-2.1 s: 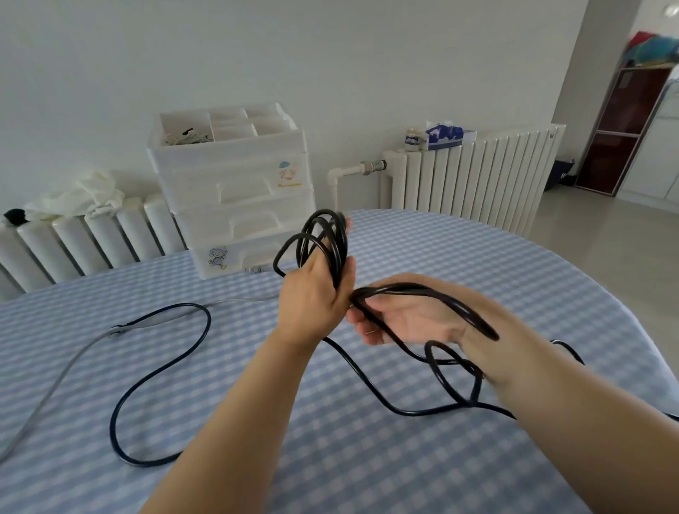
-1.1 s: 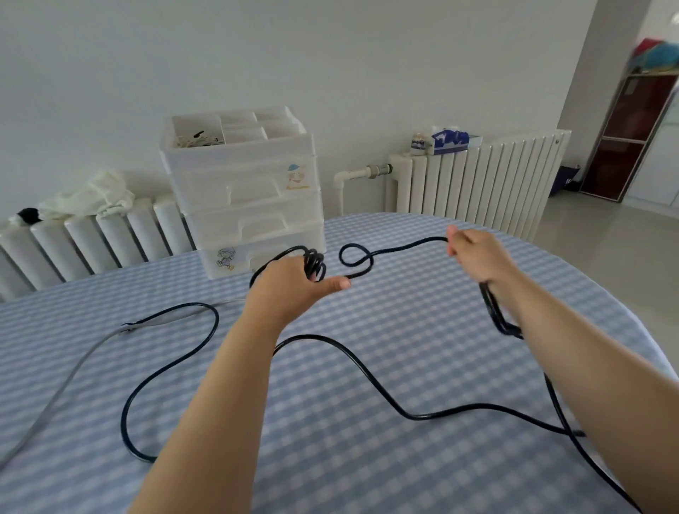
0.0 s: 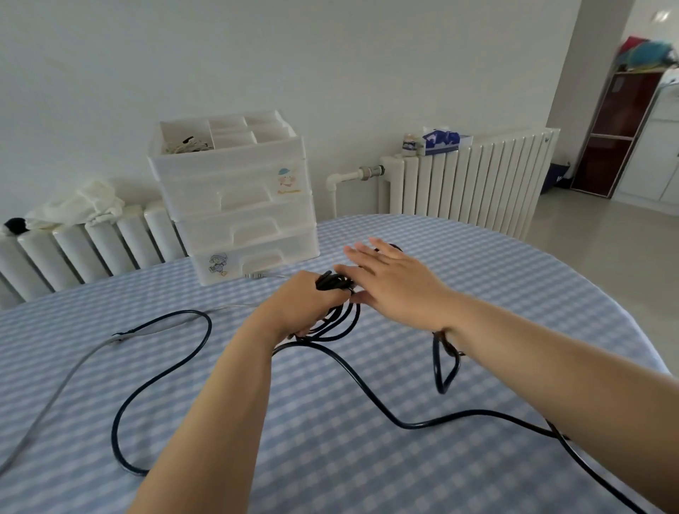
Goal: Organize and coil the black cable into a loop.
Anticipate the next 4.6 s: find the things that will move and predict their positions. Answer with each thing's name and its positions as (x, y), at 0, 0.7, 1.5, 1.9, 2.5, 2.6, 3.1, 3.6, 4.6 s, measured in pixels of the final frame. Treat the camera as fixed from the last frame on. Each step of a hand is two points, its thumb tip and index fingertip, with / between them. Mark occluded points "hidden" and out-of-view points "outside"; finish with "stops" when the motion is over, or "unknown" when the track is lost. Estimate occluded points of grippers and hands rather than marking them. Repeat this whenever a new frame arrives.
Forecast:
black network cable: (337, 297) (344, 286) (296, 265) (310, 277) (349, 266) (353, 261) (324, 246) (327, 242) (329, 240)
left hand: (348, 293)/(332, 304) (340, 267)/(319, 281) (283, 245)/(268, 253) (296, 257)/(279, 265) (331, 230)/(314, 260) (329, 218)/(332, 249) (279, 206)/(313, 216) (315, 199)/(321, 174) (364, 233)/(344, 189)
right hand: (349, 291)/(334, 256) (349, 267)/(360, 273) (360, 281)/(353, 294) (343, 355)/(347, 326) (396, 246)/(380, 265) (384, 260)/(376, 274) (339, 300)/(339, 309) (352, 297)/(332, 305) (354, 310)/(353, 308)

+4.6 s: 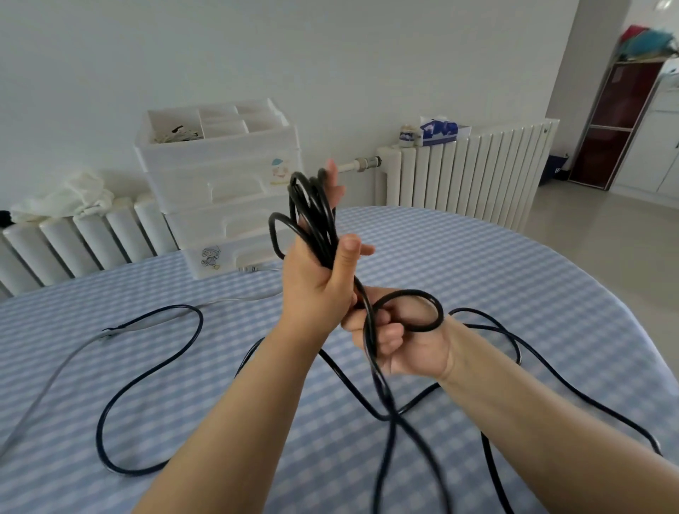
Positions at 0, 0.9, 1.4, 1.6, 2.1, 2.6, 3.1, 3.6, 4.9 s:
black network cable: (320, 233) (326, 273) (329, 256) (332, 261) (332, 260) (304, 253) (329, 280) (326, 273) (347, 312)
left hand: (356, 226)/(336, 179) (333, 237)/(337, 239) (351, 251)/(354, 261) (334, 219)/(349, 259) (360, 231)/(359, 265) (325, 225)/(302, 267) (322, 262)/(288, 275) (320, 240)/(300, 255) (346, 290)/(325, 292)
right hand: (346, 305)/(345, 304) (326, 292)/(326, 299) (333, 260)/(328, 262) (338, 253)/(336, 263) (344, 260)/(338, 281) (366, 229)/(367, 258) (436, 203)/(455, 238) (407, 246)/(415, 260) (352, 278)/(342, 249)

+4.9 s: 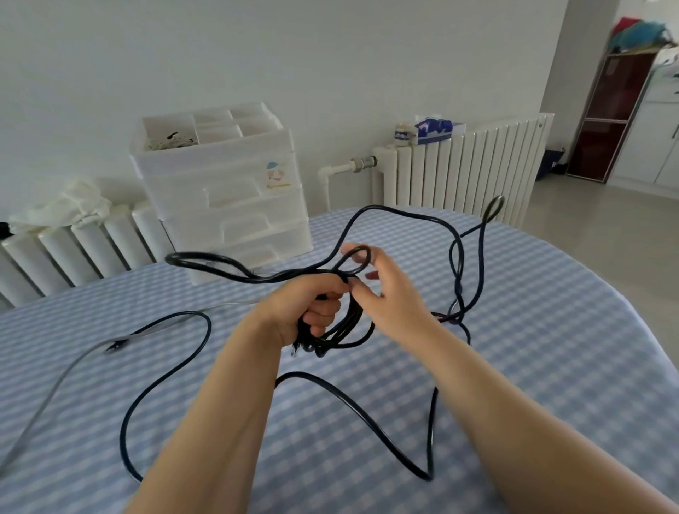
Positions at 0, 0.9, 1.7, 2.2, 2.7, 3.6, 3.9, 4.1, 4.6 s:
black network cable: (345, 313) (346, 297) (329, 264) (340, 265) (336, 265) (291, 252) (317, 255) (317, 245) (272, 239)
left hand: (344, 290)/(323, 293) (332, 238)/(306, 276) (285, 221)/(280, 252) (303, 228)/(302, 256) (302, 224)/(304, 255) (251, 220)/(257, 250) (289, 213)/(286, 248) (268, 208)/(269, 240) (213, 218)/(233, 242)
right hand: (349, 278)/(338, 250) (373, 231)/(349, 220) (344, 287)/(336, 279) (352, 271)/(352, 252) (383, 222)/(397, 222) (412, 297)/(390, 268) (349, 208)/(340, 198) (337, 215)/(325, 246) (338, 302)/(330, 290)

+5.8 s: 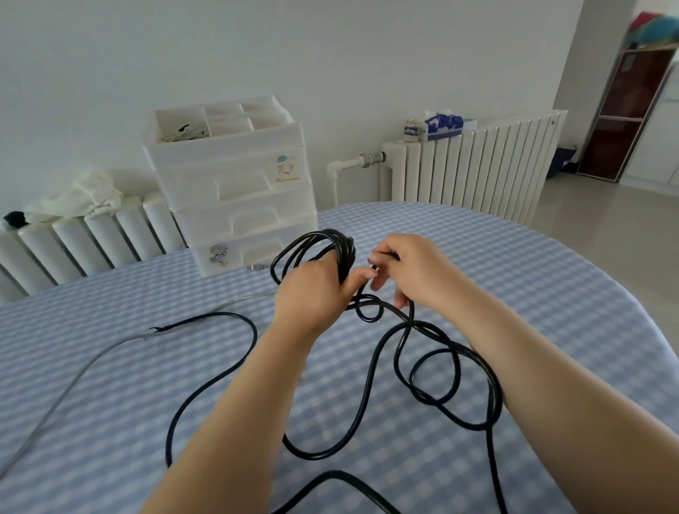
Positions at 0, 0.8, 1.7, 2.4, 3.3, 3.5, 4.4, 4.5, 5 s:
black network cable: (337, 254) (329, 233) (343, 225) (319, 212) (318, 256) (309, 261) (341, 294) (344, 294) (350, 290)
left hand: (374, 270)/(336, 274) (334, 250)/(329, 264) (288, 181)/(292, 212) (335, 198)/(356, 252) (339, 245)/(322, 288) (323, 243)/(315, 290) (359, 308)/(331, 315) (349, 299)/(328, 312) (342, 269)/(307, 283)
right hand: (371, 250)/(368, 261) (355, 277)/(359, 229) (412, 254)/(422, 271) (339, 279)/(330, 288) (347, 301)/(329, 302) (355, 301)/(332, 296) (350, 285)/(375, 291) (359, 292)/(375, 291) (375, 270)/(395, 285)

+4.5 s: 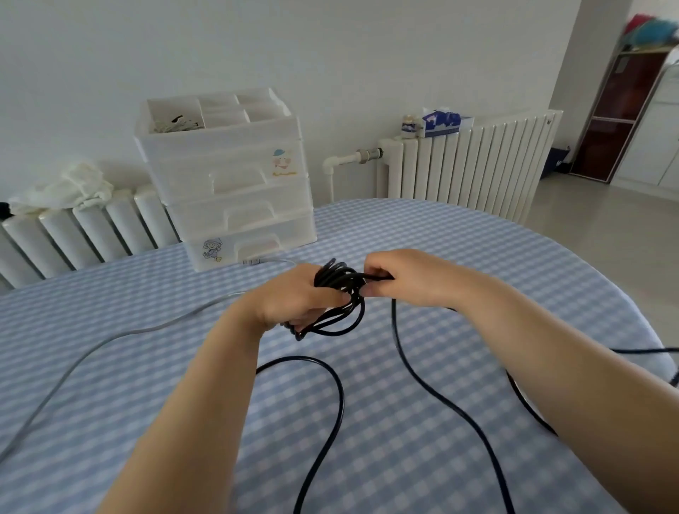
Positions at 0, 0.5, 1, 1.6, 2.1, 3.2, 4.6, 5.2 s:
black network cable: (342, 291) (348, 287) (327, 252) (309, 223) (278, 233) (351, 263) (317, 276) (282, 253)
left hand: (347, 296)/(325, 309) (340, 266)/(304, 280) (281, 214)/(277, 243) (308, 202)/(344, 250) (261, 215)/(304, 245) (371, 254)/(347, 290) (319, 259)/(305, 271) (295, 253)/(284, 263)
right hand: (357, 289)/(372, 289) (372, 267)/(393, 282) (352, 321)/(344, 327) (338, 297)/(342, 325) (313, 312)/(319, 308) (342, 271)/(359, 289) (460, 242)/(444, 248) (379, 243)/(367, 203)

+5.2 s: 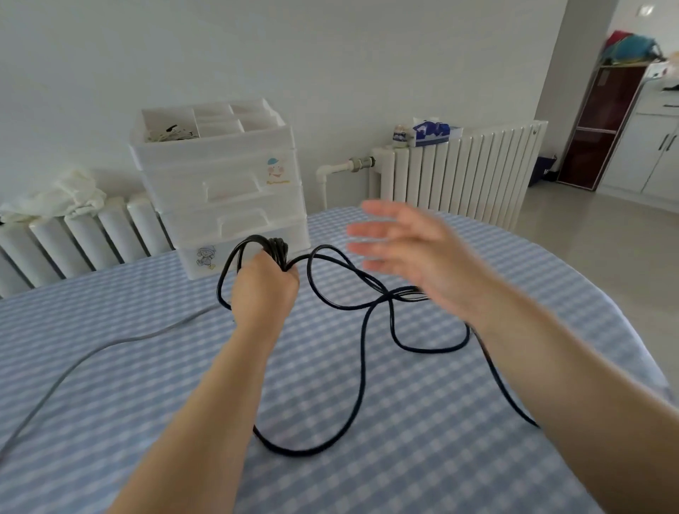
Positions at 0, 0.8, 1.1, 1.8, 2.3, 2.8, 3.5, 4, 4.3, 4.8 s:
black network cable: (276, 260) (330, 282) (343, 294) (355, 293) (340, 310) (345, 286) (303, 254) (292, 243) (316, 249) (315, 248)
left hand: (289, 260)/(278, 269) (320, 259)/(300, 271) (340, 267)/(308, 284) (359, 254)/(358, 272) (347, 260)/(338, 290) (342, 239)/(324, 271) (252, 217)/(266, 241) (307, 232)/(315, 255) (350, 263)/(335, 261) (356, 256)/(328, 263)
right hand: (370, 249)/(358, 210) (333, 275)/(357, 259) (340, 277)/(314, 280) (359, 260)/(369, 269) (356, 268)/(342, 249) (363, 252)/(369, 258) (371, 269)/(376, 281) (331, 306)/(327, 314) (342, 292)/(344, 308) (341, 296)/(353, 285)

